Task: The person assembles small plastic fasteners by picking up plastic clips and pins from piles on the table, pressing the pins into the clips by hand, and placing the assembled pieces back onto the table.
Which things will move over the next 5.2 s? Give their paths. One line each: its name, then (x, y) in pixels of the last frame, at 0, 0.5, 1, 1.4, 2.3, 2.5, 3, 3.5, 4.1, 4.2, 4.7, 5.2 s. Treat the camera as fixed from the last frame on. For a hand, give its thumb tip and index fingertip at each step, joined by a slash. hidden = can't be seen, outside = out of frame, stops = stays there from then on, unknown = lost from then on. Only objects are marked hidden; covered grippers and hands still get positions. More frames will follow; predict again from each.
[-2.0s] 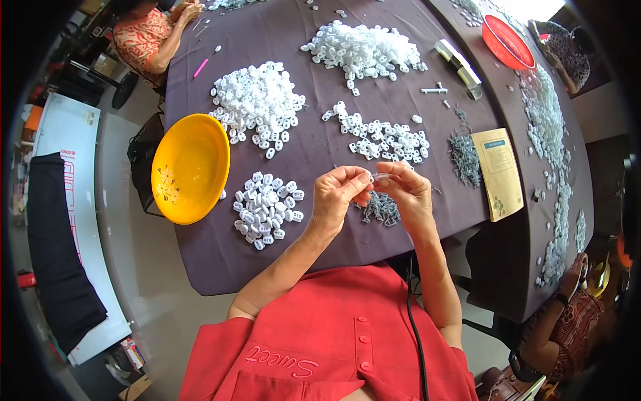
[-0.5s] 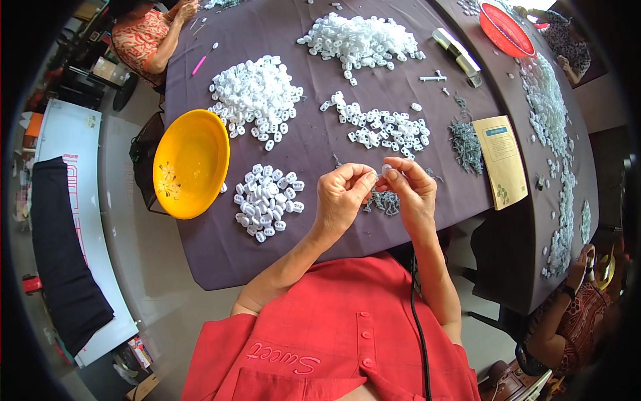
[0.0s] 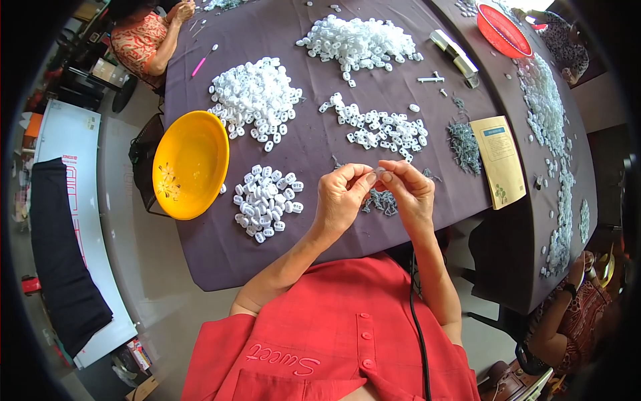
white plastic clip base: (375, 173) (371, 168) (374, 166) (376, 170) (365, 179) (362, 180) (361, 184) (337, 188) (314, 193) (315, 193) hidden hidden
white plastic clip cap: (381, 172) (374, 166) (377, 164) (379, 169) (368, 180) (366, 181) (363, 184) (339, 189) (315, 193) (316, 193) hidden hidden
left hand: (374, 174)/(375, 174) (366, 167)/(369, 166) (368, 163)/(373, 164) (368, 166)/(372, 166) (359, 176)/(366, 176) (359, 178)/(367, 181) (355, 175)/(363, 179) (348, 184)/(356, 187) (312, 188)/(311, 196) (310, 187)/(306, 194) (307, 176)/(298, 180) (337, 91)/(332, 90)
right hand: (384, 174)/(381, 163) (375, 176)/(375, 158) (381, 174)/(376, 153) (377, 174)/(373, 156) (367, 184)/(363, 171) (366, 186)/(363, 176) (362, 187)/(362, 171) (355, 194)/(354, 184) (341, 165)/(341, 159) (337, 156)/(340, 154) (340, 155)/(344, 155) (371, 179)/(374, 178)

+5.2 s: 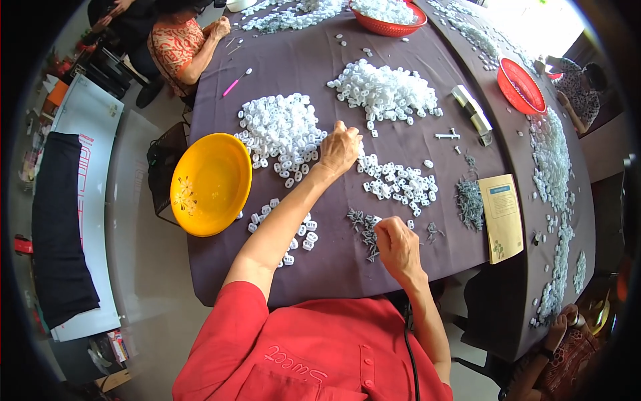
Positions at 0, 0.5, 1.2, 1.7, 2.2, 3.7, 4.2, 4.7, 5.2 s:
white plastic clip base: hidden hidden hidden hidden hidden hidden hidden (362, 188) (376, 220)
left hand: (360, 138)/(355, 136) (377, 139)/(376, 135) (362, 169)/(364, 164) (341, 166)/(337, 155) (329, 147)/(319, 142) (416, 179)/(413, 175) (364, 170)/(363, 168) (357, 186)/(357, 182) (372, 218)/(375, 212)
right hand: (381, 228)/(384, 228) (387, 231)/(389, 230) (397, 233)/(397, 233) (396, 235)/(394, 230) (386, 236)/(385, 232) (396, 234)/(395, 230) (402, 229)/(400, 226) (394, 230)/(392, 227) (383, 226)/(384, 221)

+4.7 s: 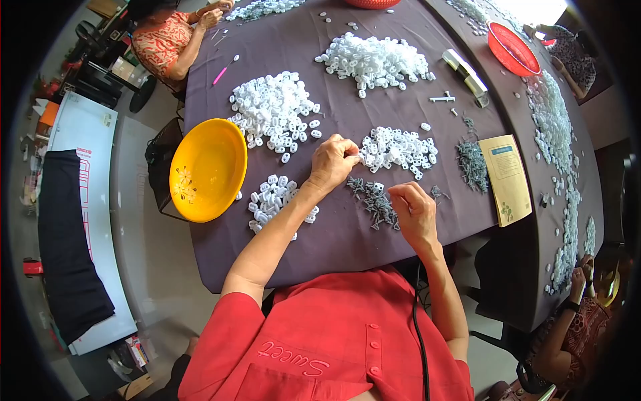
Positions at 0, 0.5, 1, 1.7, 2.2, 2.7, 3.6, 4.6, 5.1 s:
white plastic clip base: (360, 156) (376, 186) (379, 189) (373, 200) (356, 191) (368, 192) (378, 188) (382, 190) (385, 191)
white plastic clip cap: hidden hidden hidden hidden hidden (398, 157) (386, 191) stops
left hand: (354, 155)/(354, 151) (371, 183)/(374, 177) (377, 188)/(380, 186) (371, 199)/(372, 196) (355, 191)/(355, 185) (365, 193)/(367, 187) (373, 188)/(376, 183) (381, 191)/(381, 188) (381, 192)/(384, 188)
right hand: (396, 195)/(393, 191) (384, 191)/(384, 186) (385, 195)/(387, 185) (379, 200)/(381, 189) (402, 158)/(403, 149) (399, 158)/(402, 151) (386, 196)/(384, 188) (394, 192)/(388, 180) (391, 194)/(390, 187)

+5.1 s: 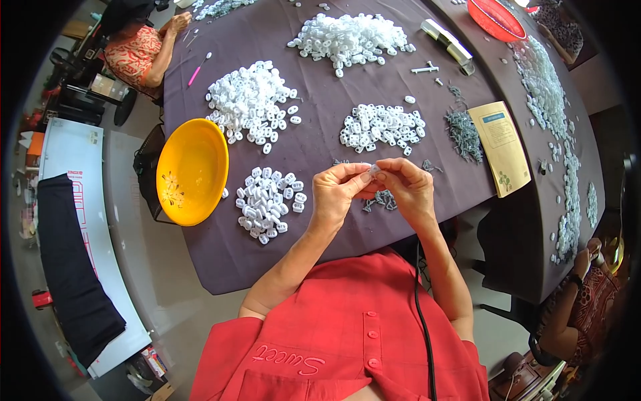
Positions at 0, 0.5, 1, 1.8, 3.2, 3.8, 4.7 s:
white plastic clip base: (373, 170) (374, 166) (380, 171) (373, 174) (360, 176) hidden hidden
white plastic clip cap: (376, 169) (376, 164) (383, 171) (376, 174) (362, 177) hidden hidden
left hand: (368, 172)/(371, 168) (368, 166)/(369, 164) (375, 166)/(378, 168) (367, 166)/(374, 171) (354, 174)/(363, 173) (301, 196)/(293, 203) (361, 168)/(361, 164)
right hand: (380, 174)/(378, 166) (376, 176)/(376, 160) (381, 179)/(379, 161) (374, 179)/(373, 165) (364, 182)/(361, 172) (377, 169)/(373, 168) (379, 180)/(378, 178)

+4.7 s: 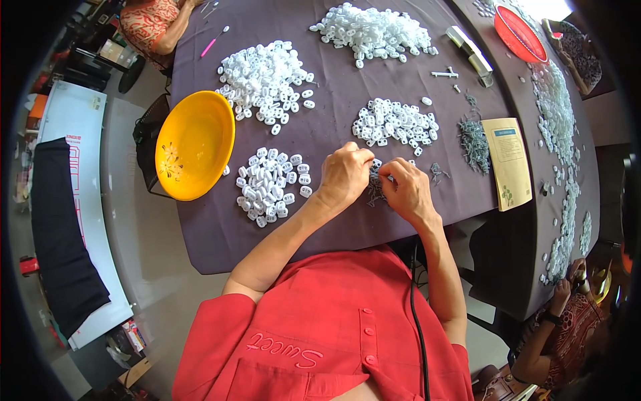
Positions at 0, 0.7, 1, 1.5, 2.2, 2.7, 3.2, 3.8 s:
left hand: (370, 161)/(370, 158) (388, 168)/(389, 167) (382, 177)/(378, 176) (376, 163)/(374, 160) (377, 160)/(380, 152) (375, 160)/(377, 158) (377, 161)/(379, 159) (372, 170)/(374, 168)
right hand: (386, 176)/(386, 174) (396, 171)/(395, 162) (399, 170)/(396, 160) (401, 173)/(398, 167) (387, 164)/(385, 158) (385, 168)/(386, 160) (385, 168)/(386, 162) (382, 176)/(383, 168)

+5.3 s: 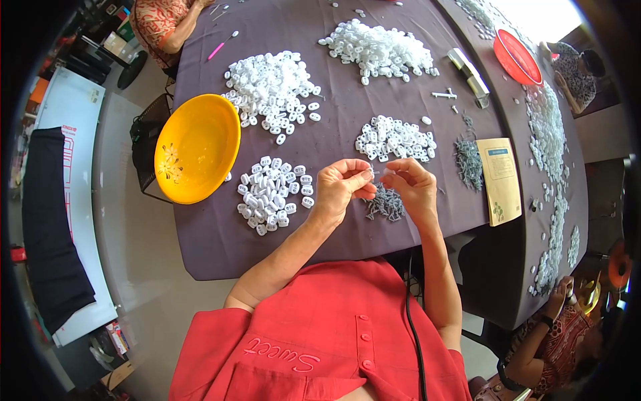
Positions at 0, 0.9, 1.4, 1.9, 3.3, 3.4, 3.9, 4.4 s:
white plastic clip base: (372, 171) (377, 175) (377, 177) (380, 177) (384, 172) (385, 171) (387, 174) (386, 177)
left hand: (368, 171)/(369, 167) (375, 174)/(376, 171) (376, 175)/(376, 172) (378, 176)/(378, 173) (380, 172)/(383, 172) stops

